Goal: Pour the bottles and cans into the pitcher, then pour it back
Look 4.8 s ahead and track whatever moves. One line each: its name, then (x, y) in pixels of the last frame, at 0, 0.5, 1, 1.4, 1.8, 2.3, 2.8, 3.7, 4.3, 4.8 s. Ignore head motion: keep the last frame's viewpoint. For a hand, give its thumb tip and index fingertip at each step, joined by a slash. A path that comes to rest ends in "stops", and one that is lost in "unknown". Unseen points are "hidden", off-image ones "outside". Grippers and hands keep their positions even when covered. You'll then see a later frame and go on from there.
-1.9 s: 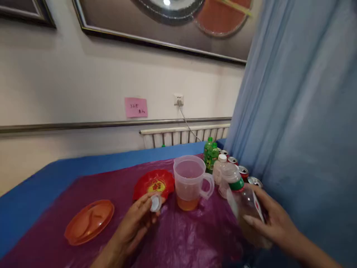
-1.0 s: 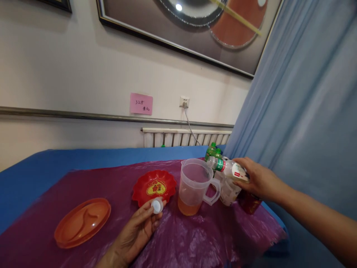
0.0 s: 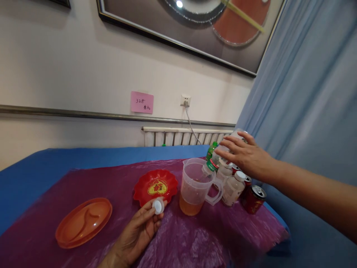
clear bottle with green neck band: (223, 150) (214, 143) (214, 147) (221, 144) (221, 153) (227, 160) (228, 159) (175, 224) (182, 262) (175, 261)
small white bottle cap: (158, 206) (158, 206) (159, 206) (159, 206) (112, 218) (51, 233) (36, 222) (150, 201) (161, 218) (157, 214)
right hand: (230, 155)/(217, 153) (217, 156)/(204, 158) (216, 156)/(204, 156) (222, 153)/(209, 152) (227, 155)/(217, 146) (226, 167)/(227, 150) (225, 162)/(227, 150) (168, 242)/(174, 205) outside/(171, 227) outside/(160, 244)

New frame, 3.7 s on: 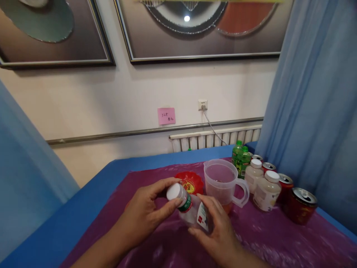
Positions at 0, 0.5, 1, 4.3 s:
clear bottle with green neck band: (195, 212) (190, 238) (186, 238) (128, 171)
small white bottle cap: (175, 193) (177, 205) (175, 203) (121, 157)
bottle with yellow fruit and leaf label: (267, 192) (267, 192) (267, 192) (274, 196)
wide white bottle cap: (272, 176) (272, 176) (272, 176) (282, 179)
left hand: (180, 201)/(182, 184) (176, 219)/(194, 195) (176, 206)/(188, 174) (214, 238)/(222, 216)
right hand: (195, 228)/(196, 198) (210, 263)/(193, 214) (211, 263)/(186, 227) (268, 204)/(278, 194)

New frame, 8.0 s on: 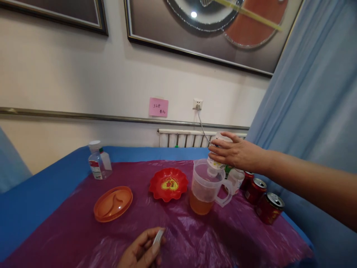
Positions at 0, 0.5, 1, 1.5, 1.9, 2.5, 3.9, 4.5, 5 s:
bottle with yellow fruit and leaf label: (219, 154) (222, 151) (225, 152) (226, 148) (226, 156) (201, 217) (194, 222) (192, 220) (190, 238)
wide white bottle cap: hidden hidden hidden (172, 226) (179, 196) (188, 193) (180, 193) (175, 196) (186, 196)
right hand: (221, 154)/(211, 157) (225, 153)/(213, 154) (228, 154)/(215, 156) (232, 151)/(219, 148) (230, 163)/(226, 150) (200, 235)/(203, 204) (189, 240)/(197, 208) (188, 234)/(200, 207) (202, 263)/(180, 229)

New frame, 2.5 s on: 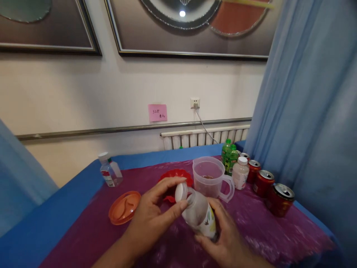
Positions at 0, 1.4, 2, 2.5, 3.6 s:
bottle with yellow fruit and leaf label: (201, 214) (193, 220) (192, 218) (190, 235) (185, 248)
wide white bottle cap: (181, 193) (175, 193) (173, 197) (180, 196) (175, 209)
left hand: (187, 202)/(187, 183) (188, 188)/(185, 187) (185, 188)/(182, 190) (180, 195)/(184, 182) (174, 218)/(179, 192)
right hand: (201, 232)/(202, 202) (193, 237)/(198, 206) (192, 231)/(201, 205) (199, 258)/(182, 227) outside/(184, 224)

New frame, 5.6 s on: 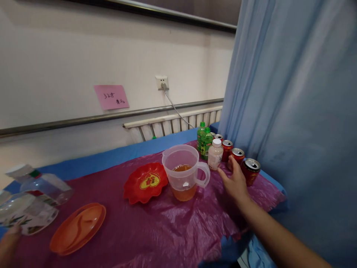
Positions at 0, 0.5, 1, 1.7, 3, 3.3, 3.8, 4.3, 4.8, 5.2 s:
bottle with pink and white label: (215, 155) (215, 154) (253, 228) outside (204, 152) (198, 150) (181, 144) (171, 147) (183, 139) (188, 139)
wide white bottle cap: (217, 142) (217, 141) (256, 186) hidden (140, 257) (132, 263) outside outside outside (114, 252)
right hand: (219, 168)/(228, 156) (209, 157)/(218, 150) (236, 226)/(225, 188) outside/(196, 233) (217, 155)/(208, 140) (212, 149)/(201, 139) (196, 143)/(183, 147) (191, 142)/(177, 154) (196, 139)/(183, 143) (199, 142)/(188, 129)

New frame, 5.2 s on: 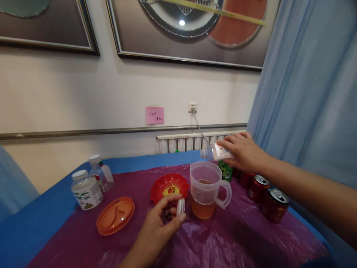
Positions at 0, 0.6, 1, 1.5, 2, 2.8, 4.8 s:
bottle with pink and white label: (220, 152) (199, 219) (203, 221) (193, 259) outside (57, 224) (81, 205)
wide white bottle cap: (181, 208) (177, 205) (183, 211) (177, 228) (164, 235) (46, 202) (71, 188)
left hand: (186, 213)/(182, 199) (182, 213)/(181, 192) (185, 223)/(189, 202) (188, 240)/(196, 210) (172, 235)/(168, 216) (73, 217)/(58, 212) (184, 249)/(188, 240)
right hand: (225, 158)/(217, 145) (200, 239)/(200, 205) (205, 239)/(204, 207) outside/(185, 232) outside/(181, 238) outside (226, 167)/(232, 162)

